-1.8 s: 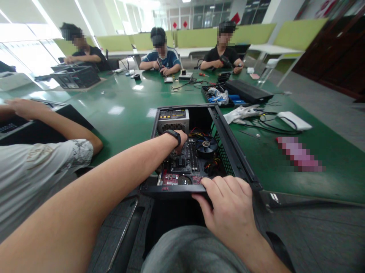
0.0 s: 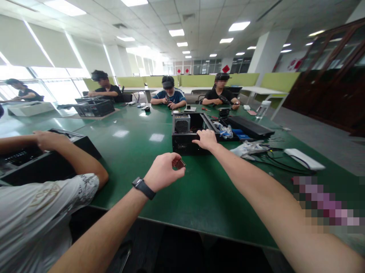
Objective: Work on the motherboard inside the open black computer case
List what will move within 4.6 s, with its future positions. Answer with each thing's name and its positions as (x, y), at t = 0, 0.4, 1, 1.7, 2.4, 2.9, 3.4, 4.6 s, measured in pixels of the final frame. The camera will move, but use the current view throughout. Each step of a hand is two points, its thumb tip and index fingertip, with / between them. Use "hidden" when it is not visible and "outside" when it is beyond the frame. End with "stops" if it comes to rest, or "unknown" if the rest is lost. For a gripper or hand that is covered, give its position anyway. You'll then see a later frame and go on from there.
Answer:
open black computer case: (192, 133) (201, 154) (218, 204) (216, 205) (216, 205) (215, 205) (215, 205) (202, 160)
small square CPU chip: (180, 164) (186, 154) hidden hidden hidden hidden hidden (187, 146)
left hand: (183, 169)/(183, 165) (191, 159)/(190, 154) (199, 189)/(197, 184) (189, 200)/(191, 190) (189, 202)/(192, 190) (189, 202)/(192, 190) (188, 202)/(191, 189) (189, 151)/(188, 145)
right hand: (195, 139)/(198, 133) (200, 170)/(204, 163) outside/(232, 259) outside/(234, 262) outside/(234, 262) outside/(234, 261) outside/(234, 261) (206, 174)/(213, 168)

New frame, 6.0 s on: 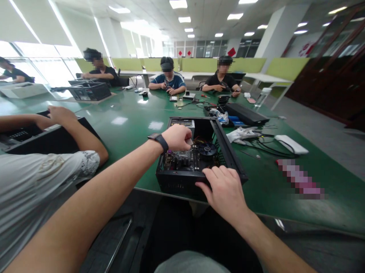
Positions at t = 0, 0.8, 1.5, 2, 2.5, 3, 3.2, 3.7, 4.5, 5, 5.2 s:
open black computer case: (197, 155) (203, 173) (202, 172) (202, 172) (201, 172) (202, 172) (202, 166) (193, 129) (188, 119) (196, 144) (200, 161)
small square CPU chip: hidden hidden hidden hidden hidden hidden hidden (181, 123) (175, 137) (187, 136) hidden
left hand: (189, 146)/(189, 143) (182, 172)/(184, 165) (183, 173)/(184, 165) (182, 174)/(185, 166) (180, 175)/(185, 166) (188, 171)/(187, 163) (192, 161)/(191, 153) (183, 127)/(180, 122) (177, 141)/(176, 137) (189, 141)/(187, 136) (190, 154)/(190, 150)
right hand: (200, 181)/(204, 175) (210, 219)/(211, 209) (210, 220)/(211, 209) (210, 219)/(212, 209) (210, 220)/(212, 210) (210, 220)/(211, 209) (208, 204)/(211, 198) (194, 137)/(199, 132) (191, 125)/(193, 119) (198, 163)/(201, 157) (207, 191)/(207, 182)

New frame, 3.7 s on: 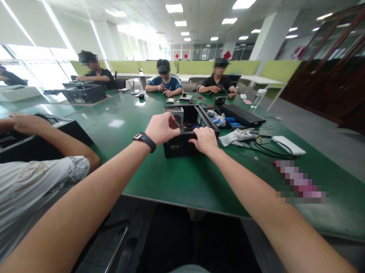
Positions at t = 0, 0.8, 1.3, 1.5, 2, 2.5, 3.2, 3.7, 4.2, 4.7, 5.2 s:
open black computer case: (189, 131) (184, 120) (192, 147) (196, 165) (198, 180) stops
small square CPU chip: (175, 125) (170, 139) (182, 138) hidden hidden hidden hidden hidden hidden hidden hidden
left hand: (178, 129)/(174, 124) (172, 144)/(171, 140) (184, 143)/(182, 138) (185, 158)/(185, 153) (180, 179)/(181, 170) (177, 181)/(180, 173) (177, 183)/(180, 172) (177, 181)/(180, 172) stops
right hand: (190, 140)/(195, 133) (187, 126)/(189, 120) (194, 167)/(197, 160) (203, 198)/(203, 188) (213, 236)/(210, 223) (212, 236)/(210, 224) (212, 236)/(210, 224) (212, 236)/(209, 221) stops

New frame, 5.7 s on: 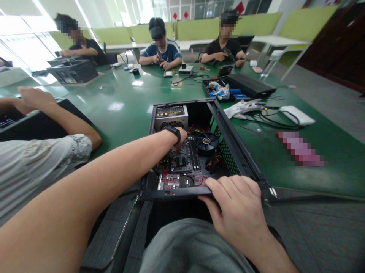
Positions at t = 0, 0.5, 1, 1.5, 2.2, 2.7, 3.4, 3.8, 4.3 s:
open black computer case: (195, 149) (195, 148) (194, 149) (186, 111) (180, 86) (186, 107) (193, 147) stops
small square CPU chip: hidden hidden hidden (170, 89) (165, 112) (166, 101) hidden hidden hidden
left hand: (176, 154)/(180, 147) (178, 153)/(180, 146) (189, 144)/(187, 137) (173, 94)/(170, 90) (168, 117)/(166, 114) (169, 105)/(168, 101) (178, 148)/(179, 142) (175, 151)/(177, 143) (175, 153)/(177, 144)
right hand: (205, 194)/(205, 184) (206, 195)/(205, 183) (201, 191)/(206, 184) (188, 122)/(195, 116) (183, 92)/(187, 86) (183, 121)/(188, 117) (200, 192)/(199, 182) stops

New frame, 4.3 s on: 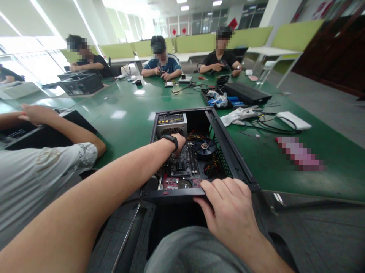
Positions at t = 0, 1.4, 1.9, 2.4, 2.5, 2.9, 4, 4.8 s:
open black computer case: (192, 152) (192, 153) (192, 153) (192, 153) (192, 153) (192, 154) (185, 113) (180, 102)
small square CPU chip: hidden hidden hidden hidden hidden hidden (170, 104) (161, 120)
left hand: (177, 159)/(178, 150) (177, 158)/(179, 150) (177, 159)/(179, 150) (176, 159)/(179, 150) (176, 159)/(179, 150) (177, 158)/(179, 149) (172, 110)/(171, 107) (163, 124)/(164, 120)
right hand: (200, 196)/(200, 186) (201, 196)/(201, 185) (201, 196)/(201, 184) (201, 196)/(201, 184) (201, 196)/(201, 184) (201, 196)/(201, 184) (185, 123)/(192, 117) (183, 109)/(186, 103)

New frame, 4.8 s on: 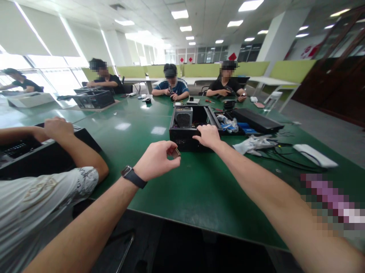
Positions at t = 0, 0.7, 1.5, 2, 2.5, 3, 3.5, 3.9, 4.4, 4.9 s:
open black computer case: (193, 128) (217, 198) (219, 209) (218, 208) (218, 208) (218, 208) (218, 207) (218, 208) (218, 209) (212, 186)
left hand: (179, 159)/(179, 153) (198, 186)/(195, 178) (191, 198)/(191, 187) (188, 197)/(190, 185) (188, 200)/(190, 185) (189, 200)/(191, 185) (189, 201)/(192, 186) (189, 202)/(193, 186) (188, 200)/(192, 186) (199, 169)/(194, 162)
right hand: (195, 135)/(199, 129) (235, 266)/(233, 251) outside/(239, 272) outside/(240, 271) outside/(240, 271) outside/(240, 270) outside/(239, 268) outside/(241, 271) outside (223, 226)/(231, 219)

